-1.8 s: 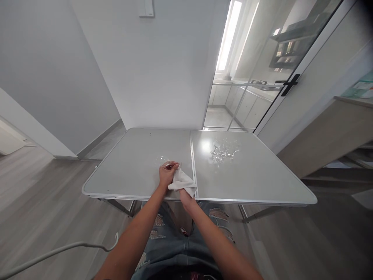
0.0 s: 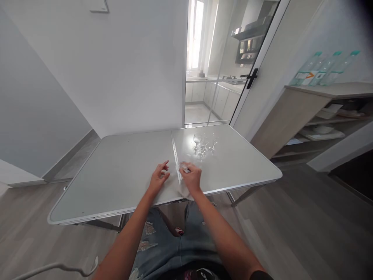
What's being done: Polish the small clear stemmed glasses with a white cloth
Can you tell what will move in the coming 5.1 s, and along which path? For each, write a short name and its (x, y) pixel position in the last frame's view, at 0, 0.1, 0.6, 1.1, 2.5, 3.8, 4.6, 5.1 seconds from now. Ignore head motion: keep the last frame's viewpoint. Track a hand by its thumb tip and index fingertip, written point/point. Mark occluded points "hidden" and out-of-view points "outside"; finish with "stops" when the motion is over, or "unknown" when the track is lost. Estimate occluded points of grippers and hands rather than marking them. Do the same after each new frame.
white cloth: (184, 185) (196, 180) (214, 170) (213, 167) (204, 182) (217, 178) (218, 166) (205, 170)
small clear stemmed glass: (182, 166) (197, 158) (211, 152) (210, 152) (209, 153) (209, 153) (213, 147) (197, 148)
small clear stemmed glass: (201, 152) (201, 152) (201, 152) (201, 152) (201, 152) (201, 152) (202, 147) (169, 157)
left hand: (170, 173)/(171, 168) (167, 170)/(168, 175) (169, 169)/(165, 180) (169, 170)/(165, 180) (176, 180)/(174, 185) (183, 171)/(181, 170) (204, 150)/(203, 149) (171, 159)/(172, 158)
right hand: (183, 167)/(180, 165) (195, 160)/(193, 160) (212, 151)/(214, 157) (210, 150)/(212, 155) (180, 180)/(181, 179) (211, 157)/(212, 159) (210, 149)/(210, 151) (194, 153)/(193, 153)

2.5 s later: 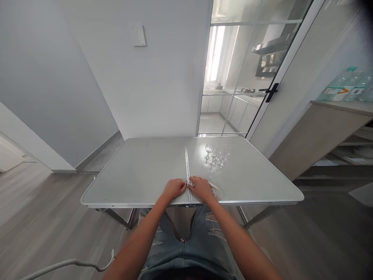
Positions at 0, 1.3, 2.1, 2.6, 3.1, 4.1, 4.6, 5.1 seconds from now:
white cloth: (213, 191) (227, 189) (229, 177) (215, 178) (159, 182) (176, 182) (215, 175) (212, 171)
small clear stemmed glass: (218, 163) (218, 163) (225, 157) (208, 156) (146, 164) (167, 163) (162, 162) (162, 162)
small clear stemmed glass: (210, 162) (210, 162) (214, 156) (181, 161) (132, 168) (154, 164) stops
left hand: (186, 184)/(183, 189) (193, 177)/(191, 175) (216, 160)/(214, 158) (183, 163)/(184, 163) (137, 171)/(137, 171) (158, 168)/(157, 168) (192, 163)/(190, 165) (212, 153)/(208, 150)
right hand: (190, 184)/(191, 184) (222, 167)/(224, 169) (222, 159)/(222, 160) (205, 161)/(204, 160) (147, 167)/(147, 167) (167, 165)/(169, 163) (214, 156)/(218, 155) (215, 154)/(215, 155)

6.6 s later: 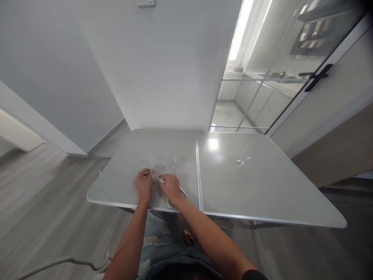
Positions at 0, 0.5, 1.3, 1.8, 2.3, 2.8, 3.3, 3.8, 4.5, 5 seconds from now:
white cloth: (173, 200) (194, 201) (236, 176) (192, 194) (192, 197) (200, 194) (202, 187) (203, 182) (206, 192) (207, 184)
small clear stemmed glass: (244, 157) (244, 157) (242, 153) (177, 168) (174, 167) stops
left hand: (152, 170)/(149, 170) (150, 179)/(145, 179) (183, 185)/(179, 193) (182, 190)/(182, 194) (183, 191)/(183, 193) (199, 185)/(197, 186) (193, 174)/(194, 179) (200, 185)/(201, 173) (202, 176)/(200, 177) (202, 174)/(200, 173)
right hand: (160, 180)/(159, 178) (190, 175)/(189, 175) (237, 154)/(237, 156) (176, 173)/(176, 176) (173, 178)/(175, 171) (212, 168)/(202, 166) (216, 174)/(210, 175) (204, 189)/(205, 174) (205, 184)/(202, 178) (209, 178)/(206, 175)

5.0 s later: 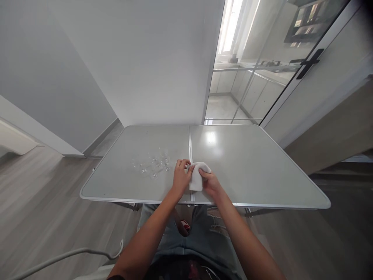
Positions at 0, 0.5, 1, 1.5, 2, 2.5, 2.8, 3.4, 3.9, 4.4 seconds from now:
white cloth: (198, 176) (206, 168) (207, 165) (203, 168) (199, 170) (197, 174) (196, 177) (195, 173) (196, 176) (193, 173)
small clear stemmed glass: (165, 163) (165, 163) (166, 159) (188, 170) (191, 171) (189, 173) (190, 178) (187, 173) stops
left hand: (193, 167)/(192, 165) (174, 176)/(166, 169) (171, 165)/(168, 162) (187, 172)/(187, 166) (185, 176)/(187, 169) (183, 176)/(186, 169) (185, 181)/(188, 175) (182, 176)/(185, 169) stops
right hand: (199, 170)/(197, 167) (209, 163)/(210, 161) (212, 162)/(212, 160) (203, 169)/(203, 167) (199, 171)/(199, 170) (197, 174)/(197, 169) (196, 181)/(198, 176) (197, 167)/(199, 169) (204, 180)/(199, 182) (196, 176)/(197, 175)

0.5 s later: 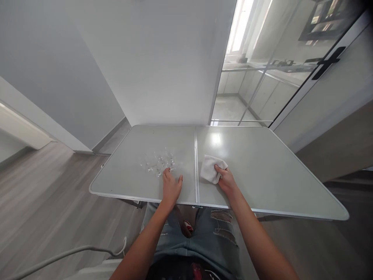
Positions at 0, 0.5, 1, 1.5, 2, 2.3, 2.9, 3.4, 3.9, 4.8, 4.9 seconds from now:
white cloth: (212, 169) (213, 167) (209, 169) (205, 171) (203, 175) (202, 178) (201, 173) (202, 177) (198, 174) stops
small clear stemmed glass: (170, 162) (172, 159) (194, 171) (196, 172) (194, 174) (195, 178) (193, 173) (194, 177) (193, 174) stops
left hand: (180, 175)/(172, 168) (177, 164)/(174, 161) (192, 173)/(193, 166) (191, 176)/(193, 170) (188, 176)/(191, 170) (190, 181)/(193, 175) (187, 176)/(190, 169) stops
right hand: (215, 165)/(216, 162) (218, 164)/(218, 162) (209, 170)/(209, 168) (205, 172)/(204, 171) (203, 174)/(203, 170) (202, 182)/(204, 177) (203, 168)/(205, 170) (210, 181)/(205, 183) (202, 176)/(203, 176) (197, 170)/(202, 171) (199, 173)/(203, 173)

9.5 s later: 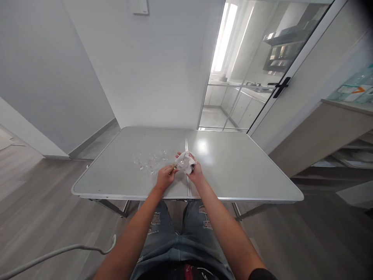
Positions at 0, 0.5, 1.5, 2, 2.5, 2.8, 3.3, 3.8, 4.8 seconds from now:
white cloth: (185, 163) (180, 165) (184, 163) (179, 166) (182, 166) (181, 168) (178, 172) (179, 162) (183, 160)
small clear stemmed glass: (182, 164) (179, 162) (181, 160) (178, 159) (177, 157) (179, 157) (176, 158) (178, 160) (180, 160)
left hand: (177, 170)/(178, 167) (174, 168)/(176, 166) (175, 169)/(176, 170) (175, 168)/(176, 161) (172, 165)/(174, 158) (174, 167)/(176, 160) (173, 165)/(175, 158) (173, 166)/(175, 158) (177, 171)/(176, 161)
right hand: (188, 154)/(181, 154) (181, 164)/(183, 157) (187, 158)/(187, 154) (175, 169)/(174, 167) (182, 163)/(182, 159) (183, 163)/(183, 161) (178, 166)/(177, 162) (183, 163)/(180, 160) (183, 163)/(182, 163)

